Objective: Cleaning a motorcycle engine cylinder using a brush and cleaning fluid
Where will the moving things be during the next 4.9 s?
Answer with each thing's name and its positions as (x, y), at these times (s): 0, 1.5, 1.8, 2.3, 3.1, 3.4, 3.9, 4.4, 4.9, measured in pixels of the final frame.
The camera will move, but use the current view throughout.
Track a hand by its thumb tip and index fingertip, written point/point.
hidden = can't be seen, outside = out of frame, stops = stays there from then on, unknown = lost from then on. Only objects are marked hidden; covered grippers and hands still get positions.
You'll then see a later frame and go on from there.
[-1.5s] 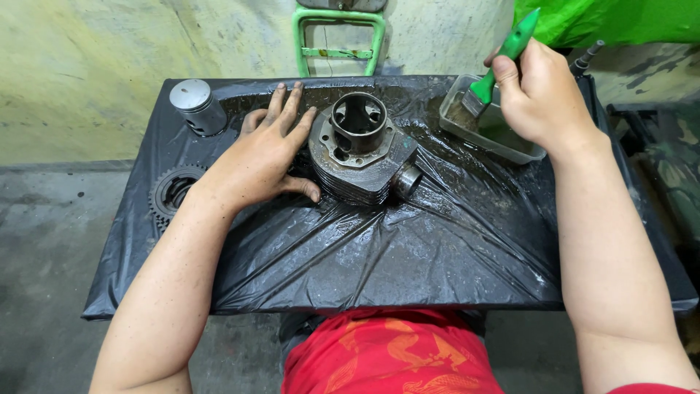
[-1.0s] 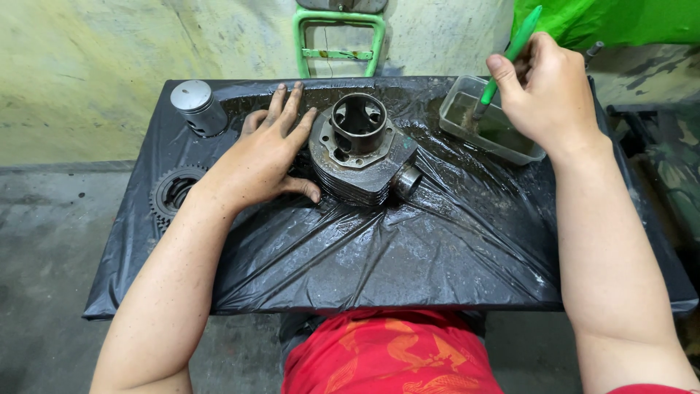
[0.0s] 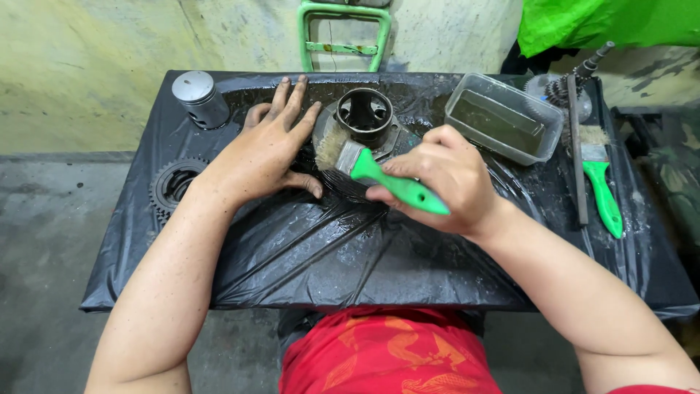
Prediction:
green-handled paintbrush: (377, 175) (474, 106) (454, 121) (443, 126) (464, 106) (458, 108) (451, 129) (385, 158) (337, 120)
right hand: (370, 194)/(389, 172) (481, 93)/(492, 88) (461, 105)/(468, 98) (447, 109)/(454, 102) (468, 84)/(479, 79) (465, 87)/(470, 80) (453, 111)/(464, 107) (382, 177)/(392, 148) (330, 128)/(333, 114)

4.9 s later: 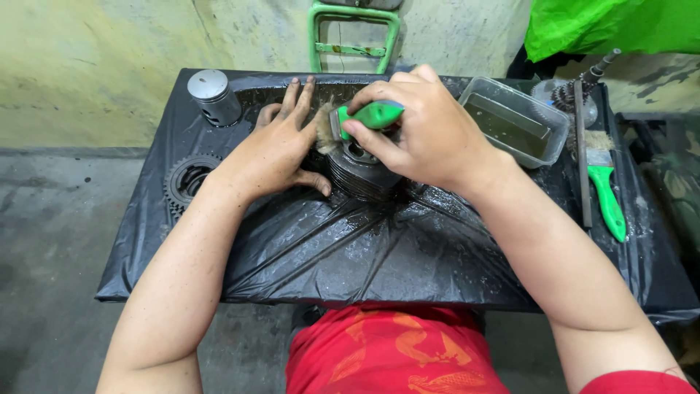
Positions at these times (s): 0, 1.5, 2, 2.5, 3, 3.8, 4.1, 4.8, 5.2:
green-handled paintbrush: (353, 120) (449, 86) (419, 132) (432, 135) (456, 124) (477, 92) (419, 130) (445, 121) (472, 100)
right hand: (346, 128)/(349, 114) (447, 85)/(450, 82) (424, 141)/(415, 123) (440, 146)/(426, 128) (473, 129)/(448, 113) (478, 81)/(477, 84) (422, 129)/(414, 120) (449, 123)/(437, 114) (474, 98)/(469, 91)

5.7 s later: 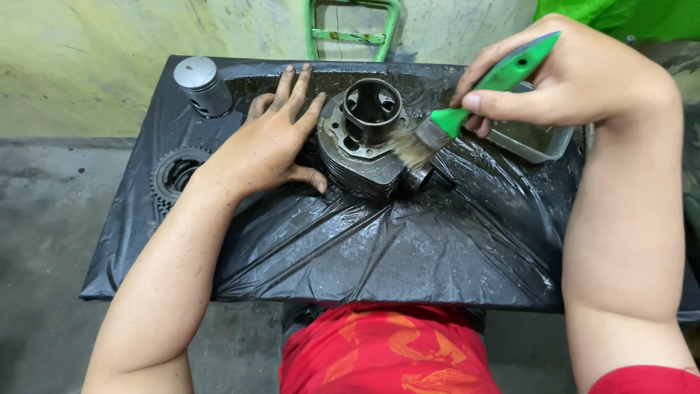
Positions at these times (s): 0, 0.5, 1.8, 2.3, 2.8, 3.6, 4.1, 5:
green-handled paintbrush: (462, 112) (439, 140) (441, 243) (478, 159) (503, 113) (505, 116) (503, 109) (500, 131)
right hand: (470, 108)/(456, 101) (443, 152)/(435, 135) (464, 267)/(439, 253) (485, 181)/(480, 162) (519, 96)/(510, 102) (514, 96)/(507, 108) (508, 104)/(509, 102) (510, 124)/(505, 125)

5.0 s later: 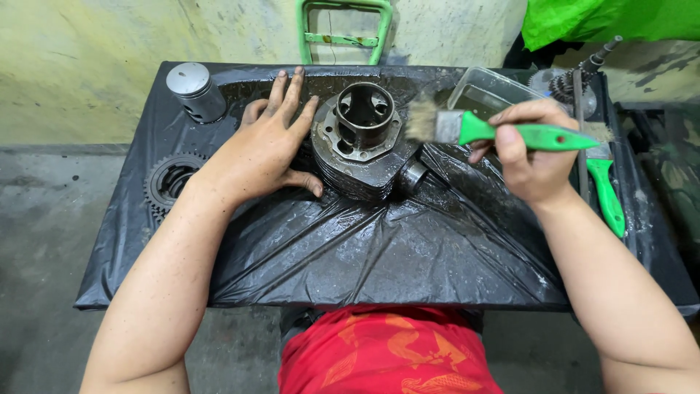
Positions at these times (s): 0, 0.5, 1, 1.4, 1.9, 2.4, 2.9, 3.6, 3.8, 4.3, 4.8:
green-handled paintbrush: (490, 131) (430, 169) (335, 113) (344, 54) (417, 55) (470, 114) (420, 200) (466, 149) (482, 128) (407, 205) (468, 159)
right hand: (499, 124)/(495, 126) (433, 184)/(432, 166) (316, 131)/(335, 108) (324, 43)/(363, 28) (408, 37)/(426, 55) (469, 103)/(479, 109) (411, 224)/(422, 199) (476, 141)/(470, 142) (493, 115)/(489, 124) (406, 226)/(404, 204) (468, 161)/(463, 163)

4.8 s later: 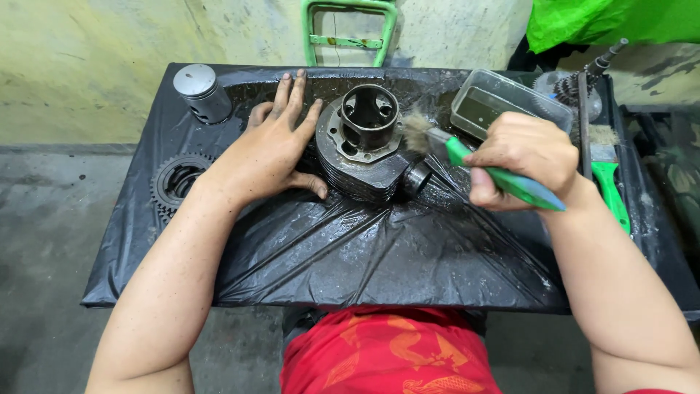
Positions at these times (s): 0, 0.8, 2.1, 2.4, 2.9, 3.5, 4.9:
green-handled paintbrush: (472, 161) (434, 179) (445, 171) (485, 139) (465, 168) (465, 167) (383, 196)
left hand: (327, 201)/(318, 99) (326, 198)/(319, 97) (327, 200)/(319, 99) (329, 200)/(320, 98) (327, 200)/(320, 100) (329, 200)/(320, 98) (310, 186)/(318, 99)
right hand: (473, 163)/(467, 164) (454, 195)/(439, 185) (453, 173)/(448, 166) (488, 127)/(494, 135) (465, 163)/(464, 168) (466, 157)/(467, 167) (385, 215)/(381, 196)

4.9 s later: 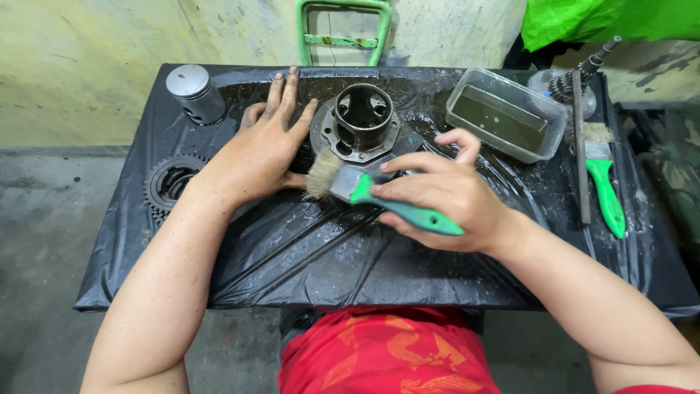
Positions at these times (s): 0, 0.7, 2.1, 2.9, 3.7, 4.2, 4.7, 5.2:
green-handled paintbrush: (377, 196) (442, 190) (473, 169) (460, 146) (454, 172) (459, 164) (467, 151) (407, 208)
left hand: (305, 187)/(312, 99) (322, 200)/(312, 98) (322, 200)/(314, 99) (323, 200)/(313, 98) (323, 198)/(312, 104) (328, 188)/(316, 101) stops
right hand: (380, 216)/(376, 196) (440, 196)/(443, 195) (467, 168)/(469, 168) (463, 148)/(461, 140) (451, 179)/(448, 167) (457, 168)/(459, 160) (465, 150)/(465, 148) (407, 227)/(398, 204)

